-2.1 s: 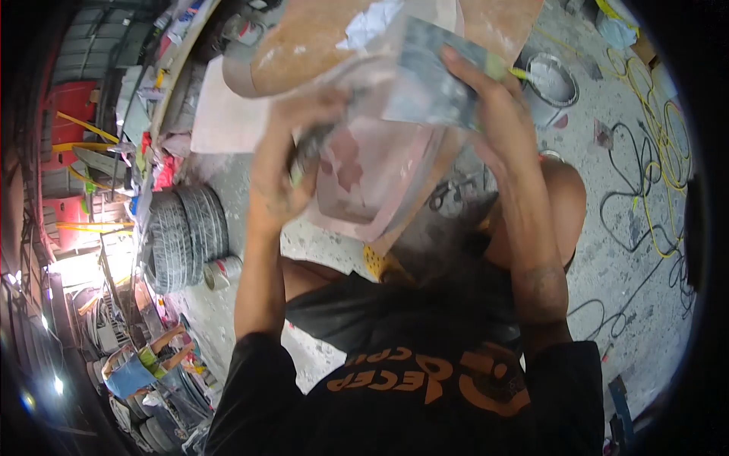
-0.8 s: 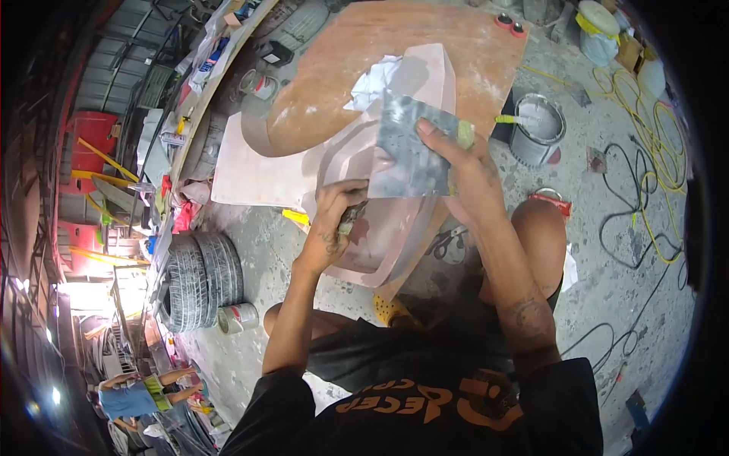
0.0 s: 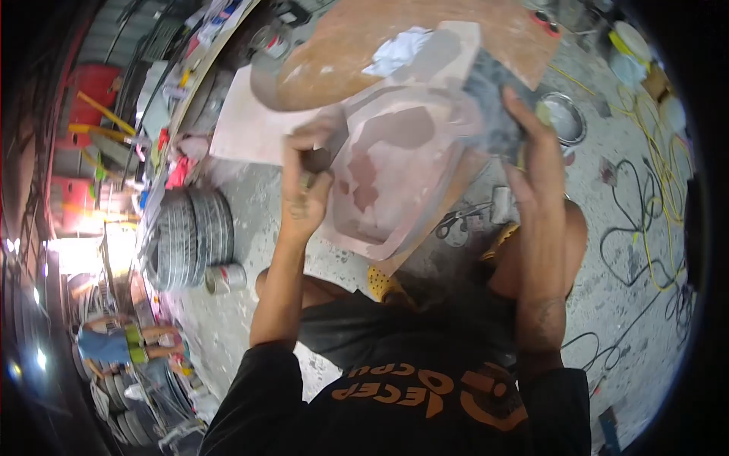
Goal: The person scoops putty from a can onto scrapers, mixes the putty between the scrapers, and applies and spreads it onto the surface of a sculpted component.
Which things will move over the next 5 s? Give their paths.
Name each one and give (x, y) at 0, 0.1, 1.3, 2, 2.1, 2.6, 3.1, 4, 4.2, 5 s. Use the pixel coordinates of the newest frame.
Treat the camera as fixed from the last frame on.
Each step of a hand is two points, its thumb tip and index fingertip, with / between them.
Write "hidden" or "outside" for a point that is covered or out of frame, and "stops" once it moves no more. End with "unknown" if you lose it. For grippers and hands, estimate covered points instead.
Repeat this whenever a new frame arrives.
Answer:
metal scraper with taped grip (smaller): (322, 146) (272, 152) (256, 234) (311, 283) (300, 285) (301, 292) (270, 249) (259, 190) (273, 163) (301, 122)
metal scraper with taped grip (wider): (499, 112) (482, 118) (374, 178) (350, 264) (355, 260) (356, 238) (340, 212) (316, 143) (343, 101) (387, 58)
left hand: (324, 178)/(322, 139) (288, 186)/(256, 148) (252, 246)/(244, 229) (320, 297)/(311, 276) (305, 305)/(302, 277) (310, 306)/(304, 290) (270, 265)/(276, 239) (255, 206)/(265, 176) (265, 182)/(281, 154) (296, 145)/(310, 119)
right hand: (506, 92)/(493, 80) (499, 102)/(486, 91) (370, 159)/(376, 150) (347, 246)/(352, 233) (350, 245)/(357, 245) (350, 224)/(361, 210) (331, 197)/(339, 187) (303, 129)/(322, 127) (338, 84)/(343, 85) (389, 41)/(388, 41)

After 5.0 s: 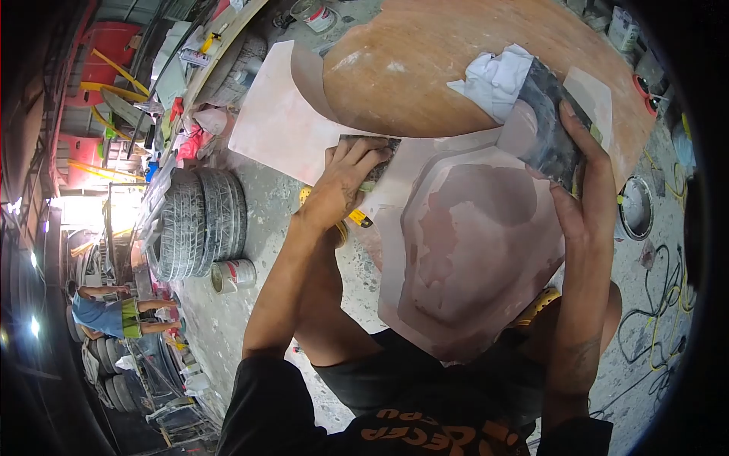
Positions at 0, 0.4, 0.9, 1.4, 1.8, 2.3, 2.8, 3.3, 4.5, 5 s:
metal scraper with taped grip (smaller): (374, 156) (356, 165) (390, 168) (372, 216) (342, 164) (404, 151) (404, 192) (347, 190) (386, 169) (414, 162)
metal scraper with taped grip (wider): (547, 128) (548, 123) (557, 133) (469, 171) (572, 129) (609, 134) (504, 159) (568, 148) (592, 126) (598, 131)
left hand: (361, 188)/(389, 156) (341, 193)/(366, 160) (373, 194)/(399, 163) (362, 240)/(381, 194) (345, 191)/(349, 155) (404, 167)/(400, 142) (406, 240)/(423, 161) (342, 219)/(368, 181) (364, 200)/(393, 175) (393, 189)/(426, 160)
right hand: (566, 110)/(551, 97) (567, 108)/(548, 94) (582, 115)/(563, 101) (487, 148)/(479, 142) (601, 111)/(583, 94) (640, 125)/(615, 100) (533, 138)/(517, 129) (593, 131)/(569, 115) (619, 114)/(598, 99) (626, 120)/(603, 105)

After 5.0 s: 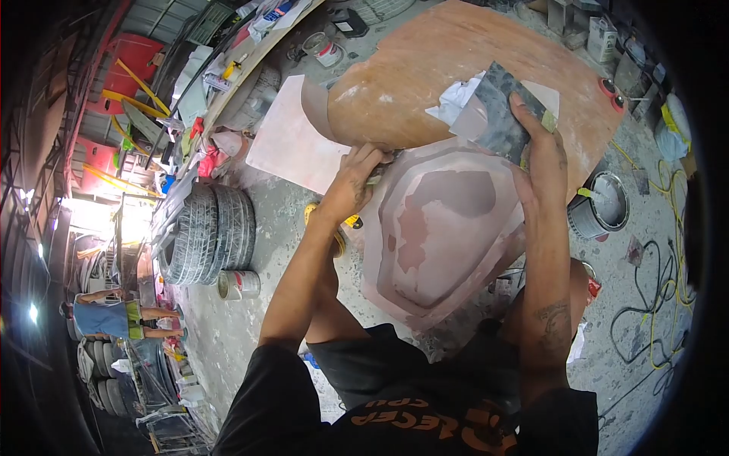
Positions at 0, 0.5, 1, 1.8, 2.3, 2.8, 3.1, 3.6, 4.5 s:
metal scraper with taped grip (smaller): (383, 163) (392, 167) (413, 159) (422, 191) (444, 224) (347, 278) (368, 365) (345, 386) (407, 360)
metal scraper with taped grip (wider): (501, 114) (501, 113) (506, 118) (472, 160) (478, 176) (429, 228) (411, 304) (416, 386) (460, 368)
left hand: (369, 184)/(390, 160) (382, 190)/(398, 167) (396, 180)/(416, 160) (397, 211)/(430, 201) (417, 234)/(444, 243) (357, 296)/(308, 304) (375, 389)/(368, 400) (338, 405)/(349, 396) (408, 385)/(406, 382)
right hand: (518, 97)/(509, 95) (518, 100)/(510, 92) (525, 101)/(517, 95) (484, 141)/(477, 139) (490, 161)/(477, 148) (442, 206)/(429, 198) (416, 299)/(417, 275) (420, 383)/(417, 367) (471, 363)/(471, 344)

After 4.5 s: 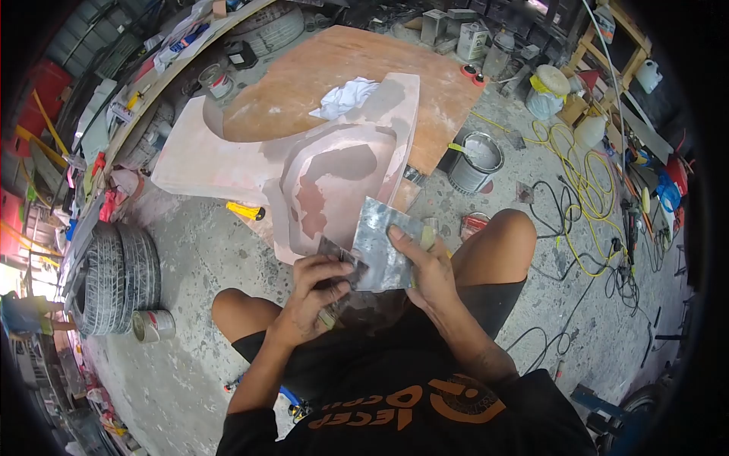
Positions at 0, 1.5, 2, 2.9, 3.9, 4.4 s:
metal scraper with taped grip (smaller): (339, 268) (220, 290) (211, 298) (227, 296) (244, 264) (231, 268)
pink sculpted fender panel: (302, 171) (288, 179) (274, 178) (336, 174) (309, 178) (309, 178)
left hand: (351, 301)/(348, 285) (221, 314)/(208, 288) (214, 317)/(200, 294) (225, 315)/(214, 297) (238, 278)/(235, 262) (227, 280)/(221, 267)
right hand: (396, 231)/(389, 221) (382, 121)/(383, 107) (313, 273)/(299, 250) (451, 239)/(435, 223) (299, 261)/(295, 239) (306, 282)/(298, 268)

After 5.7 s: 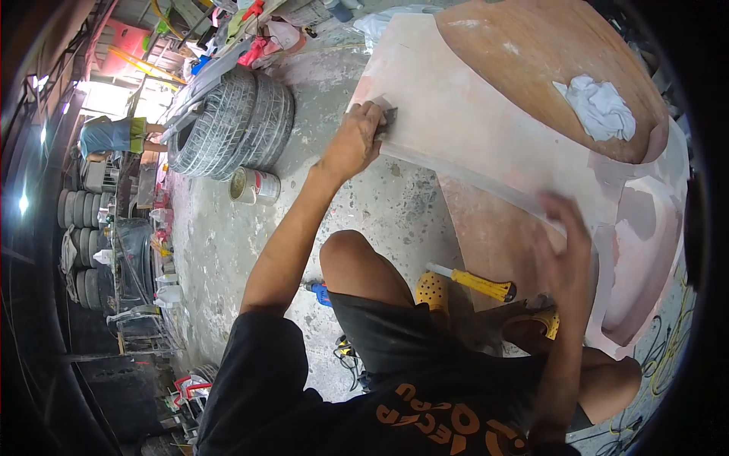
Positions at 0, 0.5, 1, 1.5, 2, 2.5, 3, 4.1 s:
metal scraper with taped grip (smaller): (384, 117) (369, 93) (372, 114) (348, 108) (369, 110) (363, 118) (345, 132) (364, 128)
pink sculpted fender panel: (524, 160) (517, 150) (507, 150) stops
left hand: (379, 136)/(383, 121) (359, 103)/(369, 88) (361, 129)/(369, 113) (333, 121)/(340, 109) (357, 122)/(362, 109) (350, 132)/(352, 119) (328, 147)/(332, 135) (341, 137)/(348, 129)
right hand: (536, 227)/(544, 197) (502, 159)/(513, 114) stops

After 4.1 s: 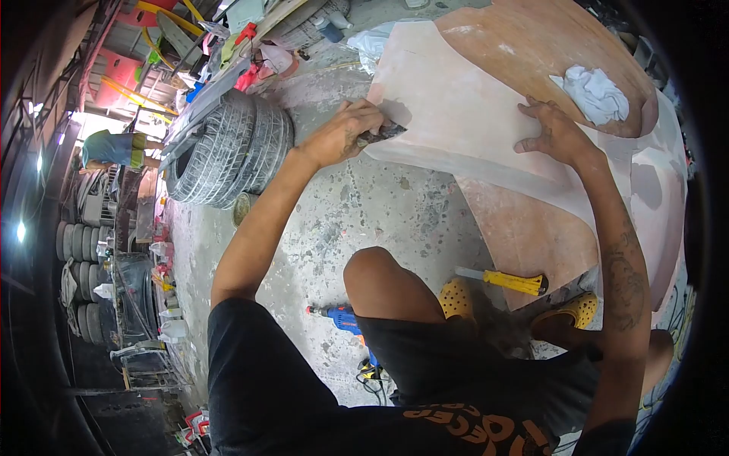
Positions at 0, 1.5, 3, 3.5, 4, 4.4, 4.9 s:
metal scraper with taped grip (smaller): (385, 131) (365, 122) (392, 107) (363, 127) (396, 112) (384, 149) (394, 92)
pink sculpted fender panel: (518, 142) (519, 141) (531, 151) (527, 149) (535, 152) (529, 149) (524, 149)
left hand: (361, 143)/(369, 133) (353, 134)/(354, 124) (381, 115)/(392, 103) (352, 143)/(370, 124) (384, 122)/(396, 107) (367, 158)/(388, 145) (382, 101)/(393, 90)

